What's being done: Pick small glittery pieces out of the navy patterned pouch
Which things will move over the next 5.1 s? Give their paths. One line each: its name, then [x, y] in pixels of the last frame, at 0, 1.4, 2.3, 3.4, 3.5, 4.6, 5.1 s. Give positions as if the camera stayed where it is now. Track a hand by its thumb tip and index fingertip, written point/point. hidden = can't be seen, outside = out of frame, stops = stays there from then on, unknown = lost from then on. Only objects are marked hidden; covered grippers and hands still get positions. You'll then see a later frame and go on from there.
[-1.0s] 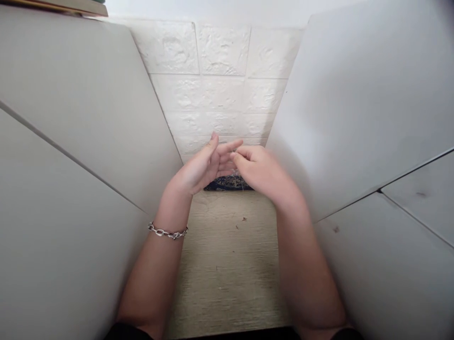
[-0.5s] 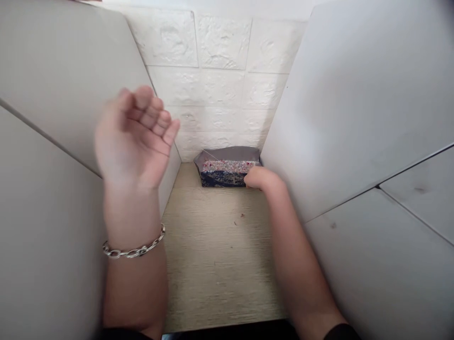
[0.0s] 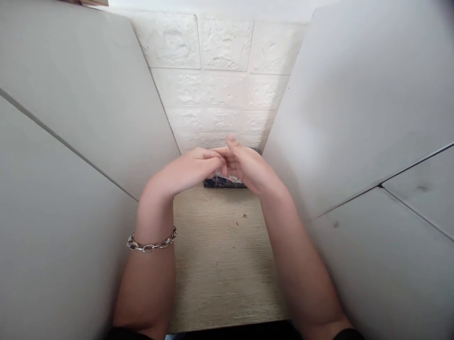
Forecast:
left hand: [224, 164]/[224, 177] [226, 164]/[229, 163] [221, 166]/[225, 157] [213, 156]/[212, 159] stops
right hand: [227, 135]/[206, 163] [225, 172]/[221, 175] [222, 160]/[217, 163] [229, 173]/[226, 171] [232, 179]/[229, 179] [228, 152]/[224, 157] [226, 162]/[220, 159]

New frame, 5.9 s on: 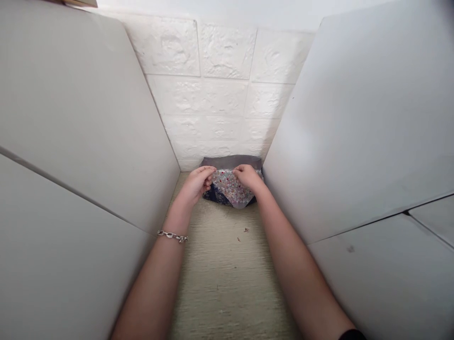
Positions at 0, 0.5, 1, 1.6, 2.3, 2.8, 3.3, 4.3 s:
left hand: [217, 169]/[216, 172] [223, 170]/[222, 172] [223, 170]/[221, 172] [225, 171]/[223, 172] [231, 173]/[228, 179] stops
right hand: [233, 173]/[232, 177] [241, 168]/[243, 171] [240, 171]/[243, 170] [239, 165]/[239, 171] [232, 168]/[228, 167] stops

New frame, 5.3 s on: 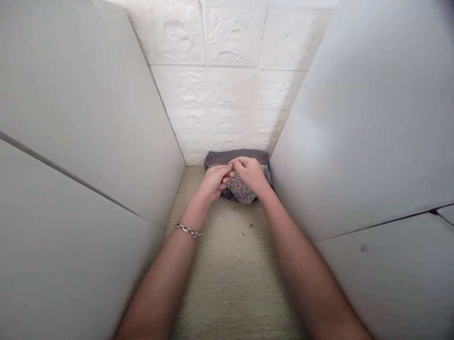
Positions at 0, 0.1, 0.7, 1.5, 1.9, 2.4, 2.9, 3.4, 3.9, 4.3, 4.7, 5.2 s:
left hand: [235, 166]/[233, 170] [233, 162]/[235, 167] [229, 157]/[237, 162] [234, 163]/[233, 167] [233, 163]/[232, 167] [236, 165]/[235, 171] [234, 166]/[230, 172] stops
right hand: [234, 162]/[228, 169] [235, 161]/[229, 167] [236, 156]/[228, 157] [245, 161]/[245, 169] [242, 162]/[243, 165] [240, 157]/[234, 160] [237, 157]/[232, 160] [236, 159]/[231, 161] [237, 158]/[232, 161] [238, 158]/[233, 161] [237, 159]/[232, 162] [234, 160]/[230, 163]

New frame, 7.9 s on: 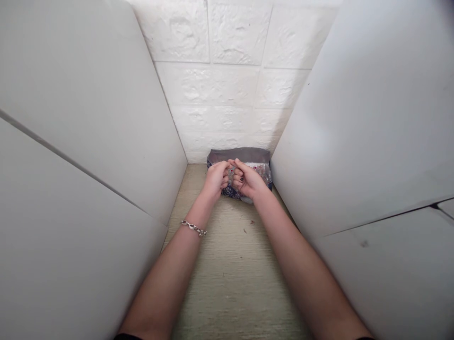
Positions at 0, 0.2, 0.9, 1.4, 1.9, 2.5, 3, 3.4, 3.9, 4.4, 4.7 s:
left hand: [231, 165]/[230, 169] [231, 165]/[230, 169] [236, 163]/[230, 169] [234, 158]/[240, 164] [237, 163]/[235, 165] [237, 166]/[237, 169] stops
right hand: [235, 159]/[230, 162] [235, 160]/[230, 162] [234, 161]/[230, 164] [237, 156]/[235, 164] [239, 168]/[241, 165] [242, 158]/[240, 164] [241, 157]/[237, 162] stops

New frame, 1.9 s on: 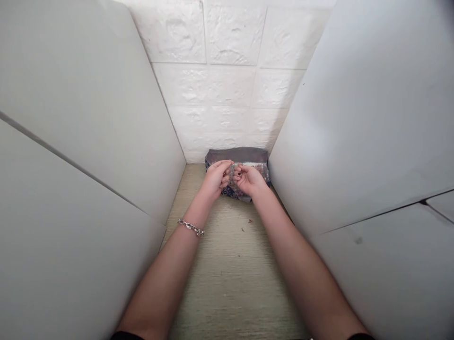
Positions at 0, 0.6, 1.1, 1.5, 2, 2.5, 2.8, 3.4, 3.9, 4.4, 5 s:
right hand: [237, 167]/[238, 165] [239, 158]/[238, 163] [239, 156]/[234, 162] [237, 156]/[233, 162] [238, 156]/[233, 162] [238, 156]/[233, 162] [238, 156]/[233, 162] [236, 157]/[231, 162] stops

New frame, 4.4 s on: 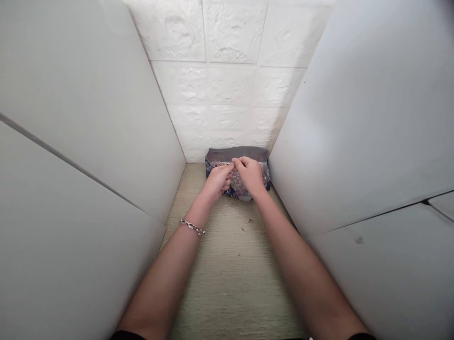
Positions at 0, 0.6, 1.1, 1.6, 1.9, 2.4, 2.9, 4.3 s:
right hand: [235, 159]/[234, 169] [233, 159]/[231, 166] [239, 158]/[235, 158] [241, 156]/[236, 158] [240, 156]/[233, 157] [238, 155]/[231, 157] [237, 156]/[230, 158] [232, 160]/[228, 161]

